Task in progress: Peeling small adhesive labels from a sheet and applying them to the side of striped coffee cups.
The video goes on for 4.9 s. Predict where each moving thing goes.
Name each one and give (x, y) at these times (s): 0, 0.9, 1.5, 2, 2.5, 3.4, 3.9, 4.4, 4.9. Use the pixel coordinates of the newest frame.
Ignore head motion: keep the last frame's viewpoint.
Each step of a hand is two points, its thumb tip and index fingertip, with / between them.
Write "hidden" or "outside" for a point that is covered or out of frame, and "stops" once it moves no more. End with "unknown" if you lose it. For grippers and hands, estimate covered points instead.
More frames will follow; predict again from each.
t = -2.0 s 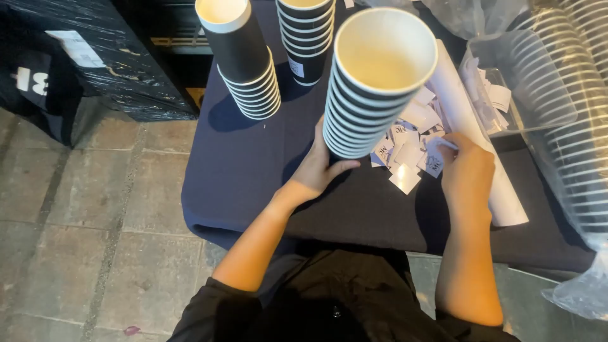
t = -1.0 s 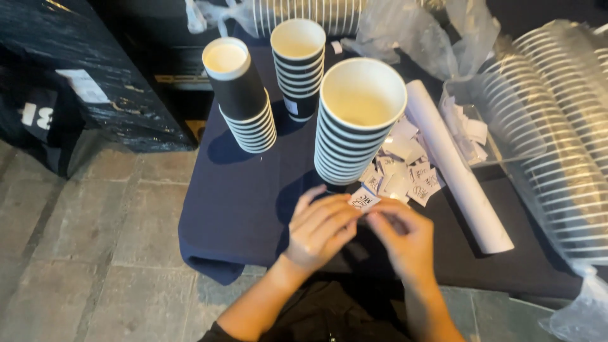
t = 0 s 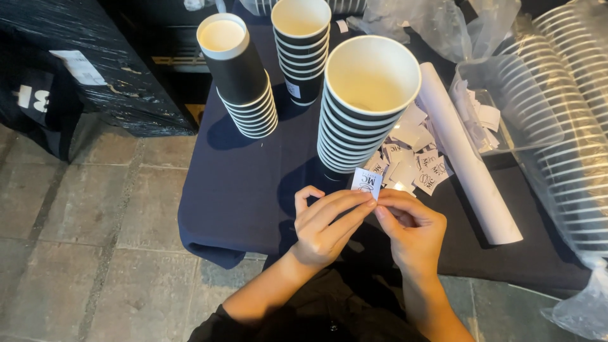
white MC logo label: (367, 183) (367, 186) (390, 195) (376, 209) (365, 192) stops
left hand: (365, 204)/(375, 205) (365, 210)/(377, 209) (364, 212)/(370, 214) (376, 215)/(379, 221) (376, 216)/(374, 211) (368, 219)/(375, 218) stops
right hand: (375, 205)/(377, 202) (377, 207)/(379, 208) (400, 200)/(401, 200) (381, 216)/(384, 216) (379, 211)/(381, 207) (378, 220)/(381, 212) (379, 223)/(382, 215) (376, 219)/(381, 213) (373, 218)/(379, 213)

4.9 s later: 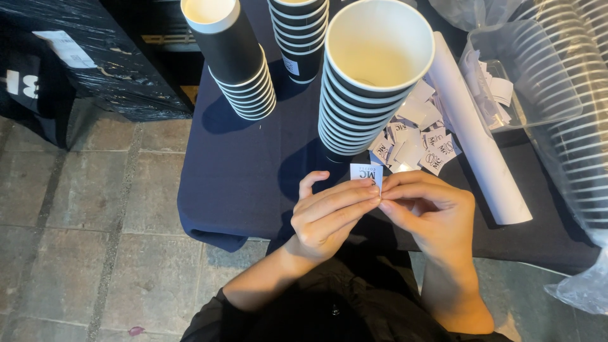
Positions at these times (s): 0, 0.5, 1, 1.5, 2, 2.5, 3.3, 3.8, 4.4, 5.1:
white MC logo label: (366, 176) (363, 176) (364, 178) (364, 175) (365, 175) (363, 175) (371, 179) (366, 185) (375, 178) (385, 170)
left hand: (371, 201)/(379, 204) (367, 199)/(377, 201) (368, 203)/(378, 203) (367, 199)/(378, 203) (366, 198)/(379, 202) (366, 198)/(378, 200) (369, 205)/(384, 204) (352, 193)/(357, 194) (360, 176)/(361, 170) (366, 142)/(358, 113)
right hand: (377, 201)/(382, 196) (377, 201)/(380, 192) (379, 202)/(380, 195) (377, 200)/(382, 191) (379, 200)/(381, 192) (378, 200)/(379, 193) (379, 199)/(385, 201) (433, 151)/(428, 154) (375, 182)/(382, 173) (389, 167)/(393, 175)

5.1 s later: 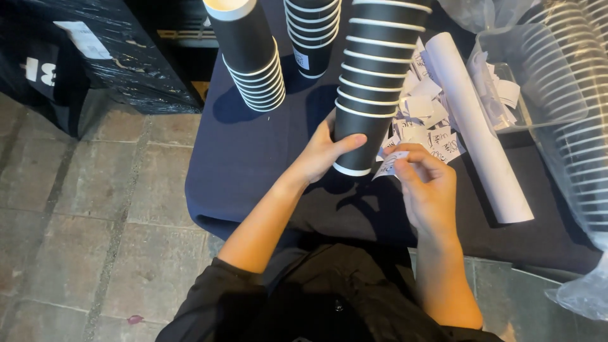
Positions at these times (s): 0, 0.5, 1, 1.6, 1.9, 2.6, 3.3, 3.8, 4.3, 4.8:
tall stack of black paper cups: (373, 76) (377, 75) (374, 73) (376, 78) (374, 78) (371, 81) (449, 89) (513, 113) (400, 148) (385, 105)
black paper cup: (357, 144) (366, 142) (364, 141) (371, 152) (373, 151) (363, 162) (375, 173) (337, 158) (454, 51) (402, 71)
white MC logo label: (389, 164) (375, 150) (371, 148) (373, 157) (388, 155) (360, 169) (381, 195) (346, 174) (450, 89) hidden
left hand: (372, 136)/(365, 109) (357, 125)/(361, 103) (354, 127)/(354, 100) (354, 135)/(362, 110) (355, 138)/(356, 106) (356, 156)/(363, 125) (393, 214)/(373, 115) (344, 188)/(333, 114) (438, 114)/outside (368, 179)/(366, 82)
right hand: (393, 161)/(397, 169) (382, 148)/(388, 153) (377, 145)/(383, 148) (404, 140)/(403, 138) (364, 147)/(412, 130) (383, 171)/(399, 163) (376, 172)/(417, 115) (513, 164)/(483, 88) (365, 191)/(377, 139) (364, 166)/(377, 127)

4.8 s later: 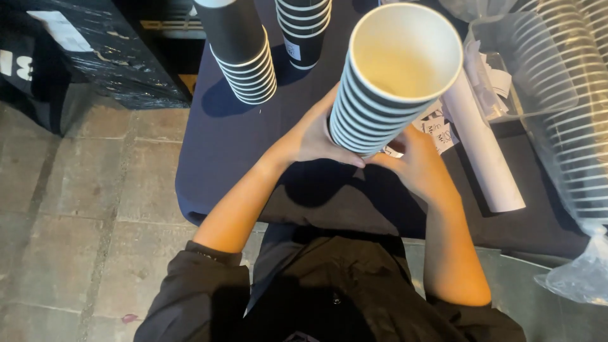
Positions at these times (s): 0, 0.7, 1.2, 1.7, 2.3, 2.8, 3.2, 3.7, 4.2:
tall stack of black paper cups: (385, 95) (383, 65) stops
black paper cup: (404, 59) (404, 22) stops
white MC logo label: hidden (435, 143) (388, 161) (378, 146) (381, 147) (380, 147) (378, 149) (371, 161) (374, 163)
left hand: (366, 171)/(363, 72) (358, 147)/(351, 90) (360, 164)/(369, 160) (374, 164)/(378, 163) (378, 167)/(388, 165) (374, 163)/(388, 163) (371, 162)/(385, 166) (376, 175)/(383, 181) (357, 159)/(357, 161)
right hand: (362, 158)/(374, 118) (445, 143)/(446, 138) (396, 153)/(395, 145) (376, 168)/(379, 167) (382, 173)/(385, 171) (381, 174)/(383, 169) (380, 177)/(382, 172) (379, 185)/(382, 182) (446, 127)/(438, 119)

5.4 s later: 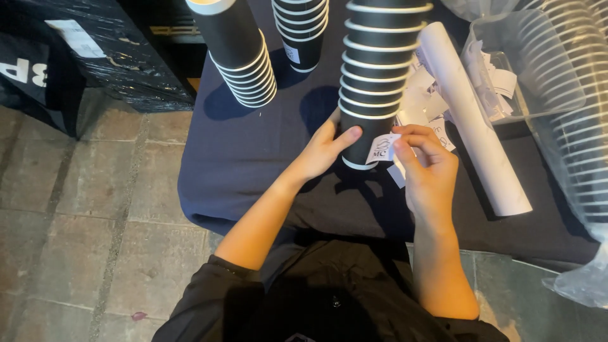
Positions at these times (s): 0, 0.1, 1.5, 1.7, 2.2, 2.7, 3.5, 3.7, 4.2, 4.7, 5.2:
tall stack of black paper cups: (377, 71) (375, 71) (383, 81) (376, 80) (373, 82) (458, 100) (519, 133) (483, 98) (380, 122) (380, 87) (369, 72)
black paper cup: (364, 140) (363, 140) (374, 157) (371, 153) (361, 162) (361, 163) (352, 158) (271, 74) (410, 57) (402, 54) (386, 37)
white MC logo label: (383, 148) (379, 147) (379, 159) (381, 154) (361, 165) (372, 182) (350, 189) (280, 93) (379, 99) hidden hidden
left hand: (366, 127)/(363, 99) (362, 126)/(363, 101) (364, 137)/(368, 108) (355, 131)/(365, 103) (351, 158)/(366, 113) (383, 190)/(367, 119) (358, 192)/(348, 126) (308, 100)/(265, 60) (400, 119)/(387, 9) (362, 161)/(342, 101) (337, 149)/(313, 127)
right hand: (396, 141)/(397, 147) (392, 141)/(394, 144) (391, 140)/(407, 153) (362, 151)/(407, 151) (387, 169)/(403, 176) (378, 159)/(414, 113) (519, 173)/(500, 100) (439, 171)/(444, 114) (345, 171)/(358, 119) (433, 144)/(447, 122) (440, 141)/(438, 133)

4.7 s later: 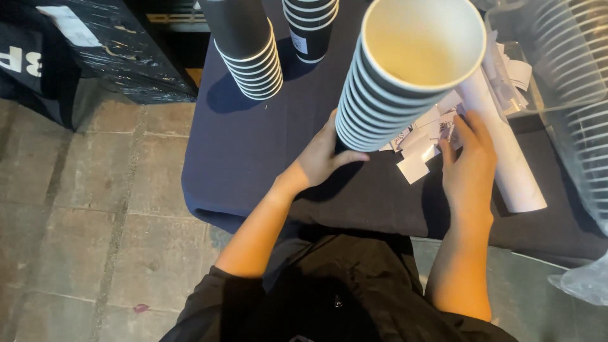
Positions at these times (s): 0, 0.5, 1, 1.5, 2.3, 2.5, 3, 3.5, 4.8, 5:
tall stack of black paper cups: (394, 81) (389, 65) stops
black paper cup: (420, 46) (411, 27) (411, 27) (411, 27) (411, 27) (411, 27) (411, 27) (411, 27) hidden hidden
white MC logo label: hidden (443, 135) (387, 145) (371, 145) (377, 146) (377, 146) (384, 175) (386, 157) (379, 150) (379, 148)
left hand: (371, 157)/(351, 95) (347, 145)/(324, 121) (378, 162)/(380, 161) (380, 162)/(378, 162) (376, 161)/(384, 159) (375, 159)/(383, 156) (378, 178)/(380, 184) (371, 157)/(368, 152) (368, 122)/(373, 109) (367, 124)/(375, 107)
right hand: (443, 140)/(458, 117) (451, 137)/(450, 128) (397, 152)/(407, 135) (382, 167)/(381, 162) (384, 171)/(388, 166) (385, 172)/(389, 167) (401, 174)/(403, 176) (474, 136)/(476, 120) (388, 149)/(396, 152) (387, 147)/(394, 147)

